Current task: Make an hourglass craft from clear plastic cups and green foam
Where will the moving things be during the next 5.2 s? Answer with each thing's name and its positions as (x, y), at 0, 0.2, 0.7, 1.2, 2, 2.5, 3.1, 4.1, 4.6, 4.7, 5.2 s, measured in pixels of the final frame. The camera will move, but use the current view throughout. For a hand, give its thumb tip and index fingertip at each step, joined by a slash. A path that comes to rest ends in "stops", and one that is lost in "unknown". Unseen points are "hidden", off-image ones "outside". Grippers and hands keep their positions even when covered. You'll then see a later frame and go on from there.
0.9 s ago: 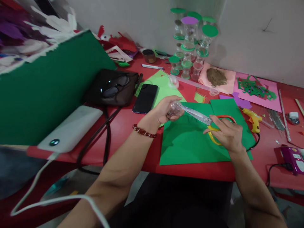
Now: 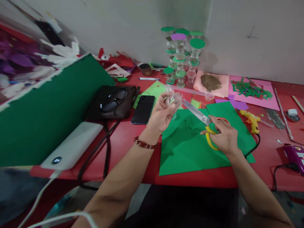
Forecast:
scissors with yellow and red handles: (205, 120) (204, 121) (205, 120) (211, 117) (202, 125) (202, 125) (203, 123) (205, 119) stops
clear plastic cup hourglass: (173, 101) (173, 101) (173, 103) (172, 103) (171, 106) (171, 108) (172, 108) (173, 105) stops
left hand: (177, 105)/(171, 97) (181, 108)/(172, 96) (185, 109)/(173, 99) (182, 108)/(172, 95) (179, 106)/(171, 98) (178, 109)/(172, 100) (180, 108)/(175, 100) (180, 109)/(175, 98) (177, 109)/(177, 99) (177, 109)/(177, 98) (181, 111)/(178, 96)
right hand: (205, 125)/(208, 117) (204, 125)/(207, 117) (206, 126)/(207, 118) (207, 123)/(212, 115) (198, 131)/(201, 121) (200, 131)/(201, 121) (203, 128)/(204, 119) (205, 126)/(208, 116) stops

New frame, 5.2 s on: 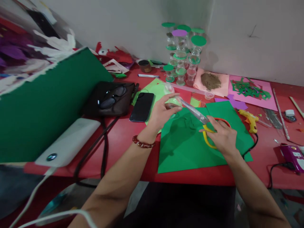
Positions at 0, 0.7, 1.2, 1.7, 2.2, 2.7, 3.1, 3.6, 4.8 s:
scissors with yellow and red handles: (203, 119) (204, 119) (204, 120) (204, 119) (204, 120) (204, 120) (209, 117) (228, 117) (232, 120)
clear plastic cup hourglass: (173, 103) (174, 101) (176, 103) (174, 102) (174, 103) (179, 110) (174, 108) (181, 110) (195, 119)
left hand: (180, 109)/(178, 94) (176, 101)/(178, 96) (176, 100)/(180, 97) (174, 97)/(178, 95) (173, 94)/(177, 99) (180, 98)/(179, 107) (171, 91)/(185, 103) (181, 99)/(188, 106) (195, 114)/(197, 113)
right hand: (204, 125)/(207, 117) (204, 125)/(206, 117) (204, 126)/(207, 117) (206, 125)/(208, 116) (206, 124)/(208, 116) (205, 125)/(209, 117) (208, 122)/(212, 115) (232, 122)/(234, 115) (197, 119)/(194, 113)

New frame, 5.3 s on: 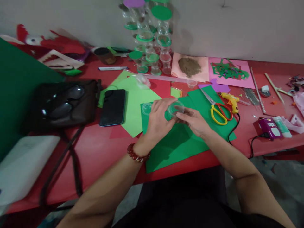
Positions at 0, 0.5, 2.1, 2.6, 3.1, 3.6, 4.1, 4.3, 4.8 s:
clear plastic cup hourglass: (175, 111) (180, 117) (153, 98) (161, 107) (166, 106) (163, 104) (165, 104) (168, 107) (170, 108)
yellow hot glue gun: (231, 100) (231, 100) hidden (216, 79) (201, 94) (202, 98) (196, 103) (194, 105) (193, 106)
left hand: (176, 113)/(177, 101) (186, 123)/(187, 107) (160, 100)/(155, 92) (175, 113)/(168, 108) (175, 113)/(172, 101) (167, 106)/(167, 99) (160, 96)/(168, 98) (161, 100)/(170, 100) (164, 102)/(171, 102)
right hand: (175, 114)/(173, 108) (177, 114)/(176, 115) unknown

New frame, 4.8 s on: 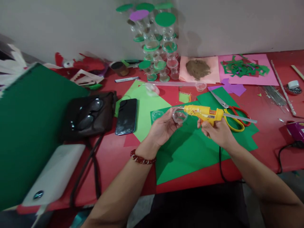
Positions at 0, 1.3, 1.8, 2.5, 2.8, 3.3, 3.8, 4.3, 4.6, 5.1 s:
clear plastic cup hourglass: (179, 115) (179, 116) (176, 116) (172, 116) (171, 116) (170, 115) (168, 114) (167, 114) stops
left hand: (173, 109)/(179, 109) (173, 108)/(180, 111) (171, 104)/(179, 111) (168, 98)/(177, 113) (165, 96)/(175, 113) (163, 96)/(174, 113) (161, 95)/(173, 111) (160, 94)/(172, 110) stops

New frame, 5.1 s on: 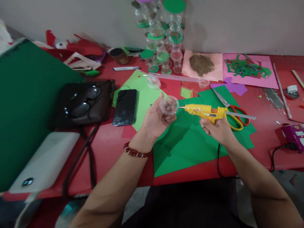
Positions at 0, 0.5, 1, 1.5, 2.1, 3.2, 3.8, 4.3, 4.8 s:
clear plastic cup hourglass: (169, 106) (169, 105) (169, 104) (170, 104) (171, 102) (172, 102) (172, 101) stops
left hand: (161, 87)/(172, 103) (161, 88)/(172, 103) (161, 89)/(171, 102) (162, 91)/(170, 100) (163, 95)/(169, 97) (163, 95)/(170, 96) (165, 96)/(168, 95) (167, 98)/(164, 95) (170, 100)/(166, 95)
right hand: (197, 117)/(205, 125) (197, 117)/(203, 124) (196, 118)/(202, 125) (195, 119)/(203, 125) (194, 120)/(201, 123) (194, 121)/(206, 125) stops

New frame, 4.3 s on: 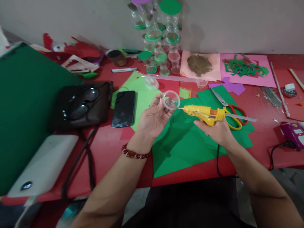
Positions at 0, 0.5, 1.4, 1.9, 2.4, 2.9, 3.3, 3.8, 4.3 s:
clear plastic cup hourglass: (171, 101) (172, 102) (178, 105) (179, 106) (178, 104) (176, 103) (175, 102) stops
left hand: (165, 99)/(162, 96) (168, 101)/(164, 96) (176, 106)/(172, 100) (177, 107)/(173, 100) (175, 106)/(172, 100) (173, 105)/(169, 98) (171, 103)/(166, 96) (167, 101)/(163, 95) (169, 102)/(163, 95)

